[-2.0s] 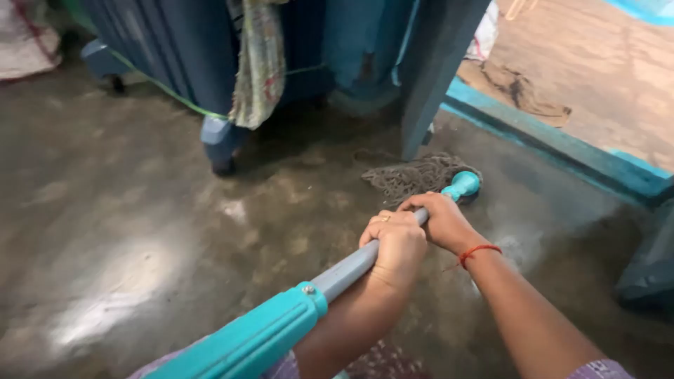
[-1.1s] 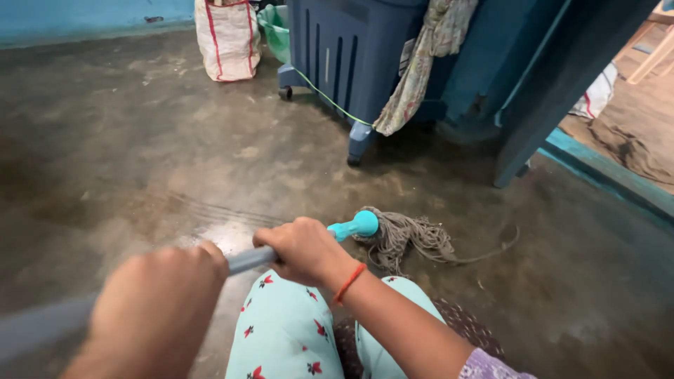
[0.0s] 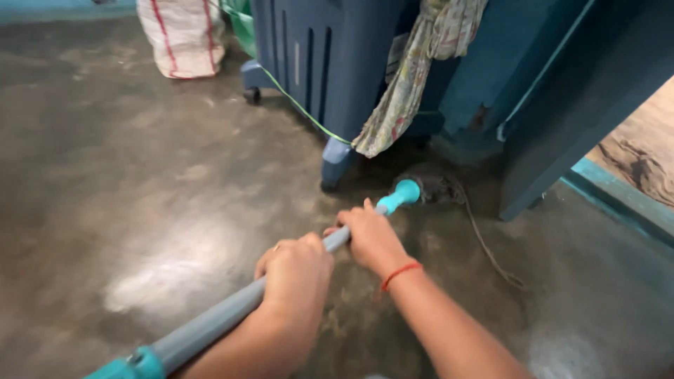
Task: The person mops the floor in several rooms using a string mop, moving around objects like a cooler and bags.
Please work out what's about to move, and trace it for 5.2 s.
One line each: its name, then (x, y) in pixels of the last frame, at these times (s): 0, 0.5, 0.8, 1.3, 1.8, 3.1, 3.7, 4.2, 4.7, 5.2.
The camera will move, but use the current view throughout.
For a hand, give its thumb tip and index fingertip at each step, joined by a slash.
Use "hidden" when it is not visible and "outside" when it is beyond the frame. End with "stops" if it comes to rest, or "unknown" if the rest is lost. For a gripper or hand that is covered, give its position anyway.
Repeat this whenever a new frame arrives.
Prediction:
string mop with grey and teal handle: (247, 298) outside outside (128, 285) (96, 328) (82, 253) (46, 377) outside (144, 308) outside
left hand: (300, 270)/(299, 258) outside outside (160, 229)/(151, 229) (139, 264)/(130, 265) (103, 210)/(106, 208) outside (119, 321)/(104, 322) (180, 258)/(182, 258) outside
right hand: (331, 229)/(340, 228) outside (65, 359)/(78, 345) (186, 197)/(205, 198) (168, 219)/(187, 216) (141, 174)/(150, 173) (73, 330)/(91, 322) (167, 262)/(186, 259) (210, 214)/(229, 209) (94, 343)/(99, 330)

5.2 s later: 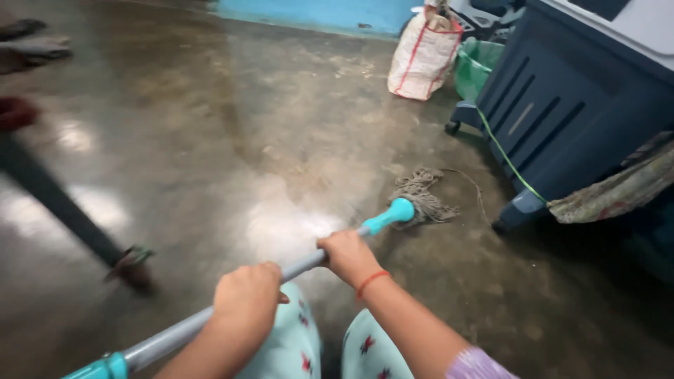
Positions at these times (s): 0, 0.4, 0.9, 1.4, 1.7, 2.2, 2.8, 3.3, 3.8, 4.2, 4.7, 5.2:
string mop with grey and teal handle: (290, 272) (234, 257) (276, 195) (278, 222) (272, 264) (269, 228) (283, 152) (281, 157) (247, 244) (338, 317) outside outside
left hand: (287, 295)/(269, 287) (238, 280)/(218, 285) (303, 182)/(304, 181) (308, 198)/(307, 195) (280, 258)/(281, 260) (253, 246)/(251, 243) (291, 143)/(289, 142) (287, 160)/(280, 153) (285, 232)/(285, 235) (383, 334)/(381, 328) outside outside
right hand: (319, 261)/(324, 254) (242, 247)/(255, 238) (319, 170)/(323, 162) (326, 180)/(325, 171) (303, 240)/(302, 228) (287, 223)/(282, 207) (310, 138)/(311, 131) (303, 145)/(306, 137) (320, 229)/(322, 216) (415, 333)/(423, 320) outside outside

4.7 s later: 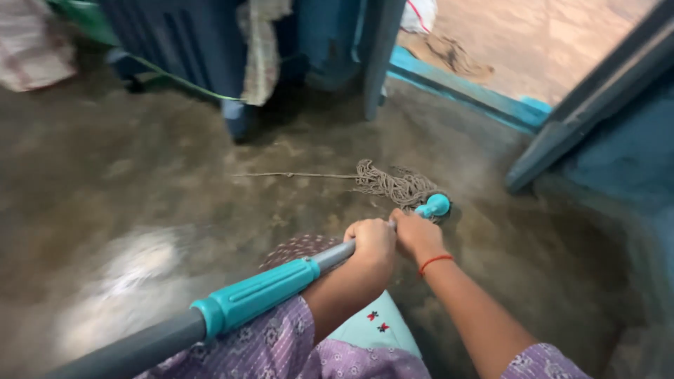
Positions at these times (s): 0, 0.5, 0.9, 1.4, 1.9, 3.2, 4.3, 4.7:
string mop with grey and teal handle: (339, 253) (372, 222) (353, 231) (334, 234) (439, 286) (419, 278) outside (398, 262)
left hand: (373, 246)/(373, 241) (401, 217)/(400, 215) (380, 247)/(386, 240) (372, 267)/(375, 267) (469, 354)/(473, 351) (415, 228)/(401, 242) outside (399, 183)/(361, 217)
right hand: (395, 230)/(397, 225) (428, 212)/(432, 205) (407, 238)/(418, 234) (389, 287)/(405, 284) outside (457, 338)/(468, 318) outside (427, 332)/(441, 316)

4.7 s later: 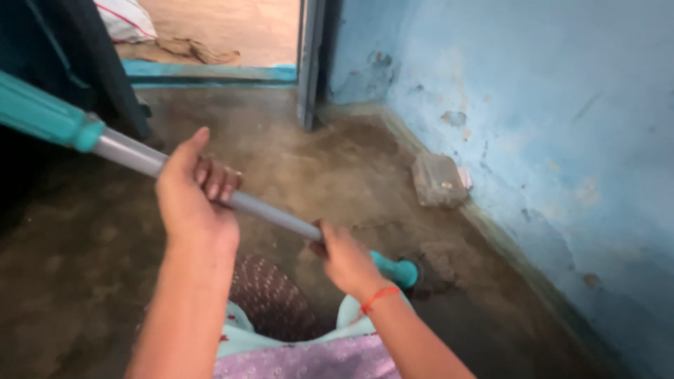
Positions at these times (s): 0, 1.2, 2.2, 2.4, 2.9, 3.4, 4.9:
string mop with grey and teal handle: (253, 206) (381, 250) (364, 255) (412, 286) (298, 232) (310, 148) outside
left hand: (200, 133)/(188, 179) (359, 207)/(356, 224) (339, 211)/(339, 234) (415, 256)/(413, 275) (285, 194)/(274, 213) (301, 91)/(297, 103) (320, 345)/(288, 344)
right hand: (314, 248)/(316, 230) (432, 285)/(441, 272) (417, 280)/(419, 261) (481, 316)/(482, 297) (367, 257)/(361, 239) (351, 199)/(356, 182) outside

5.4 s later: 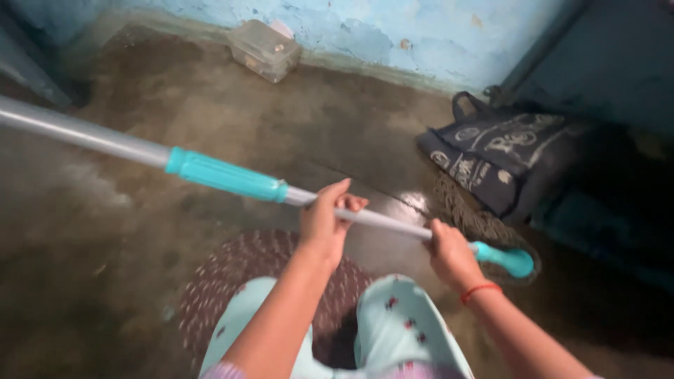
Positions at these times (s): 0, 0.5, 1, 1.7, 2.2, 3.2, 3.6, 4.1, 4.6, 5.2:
string mop with grey and teal handle: (358, 216) (241, 79) (398, 227) (394, 240) (258, 145) (375, 200) (247, 46) (465, 8) (434, 242) (310, 157)
left hand: (344, 182)/(336, 201) outside/(173, 19) (390, 185)/(381, 204) (379, 193)/(369, 207) (177, 38)/(172, 56) (355, 147)/(341, 164) outside (369, 78)/(366, 67) (374, 196)/(385, 180) (287, 167)/(288, 142)
right hand: (425, 242)/(430, 234) (302, 142)/(318, 134) (453, 281)/(467, 272) (455, 299)/(466, 294) (302, 189)/(323, 182) (439, 262)/(444, 239) (304, 168)/(308, 159) (425, 83)/(442, 62) (368, 220)/(370, 221) (295, 152)/(296, 151)

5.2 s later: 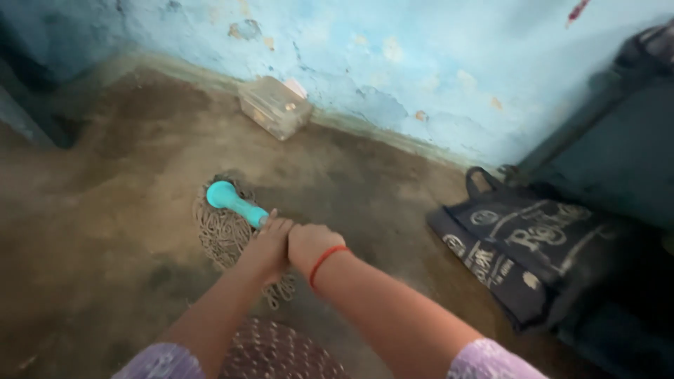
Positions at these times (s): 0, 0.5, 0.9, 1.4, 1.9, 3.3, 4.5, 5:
string mop with grey and teal handle: (316, 247) (358, 315) outside (504, 352) (440, 260) (298, 296) outside outside
left hand: (288, 255)/(293, 225) (332, 293)/(339, 281) outside (411, 272)/(417, 259) (367, 234)/(361, 233) (225, 277)/(216, 252) (405, 313)/(416, 317) outside
right hand: (300, 246)/(301, 242) (340, 321)/(345, 311) outside (423, 294)/(420, 282) (377, 230)/(379, 231) (207, 274)/(213, 281) (424, 327)/(420, 327) outside

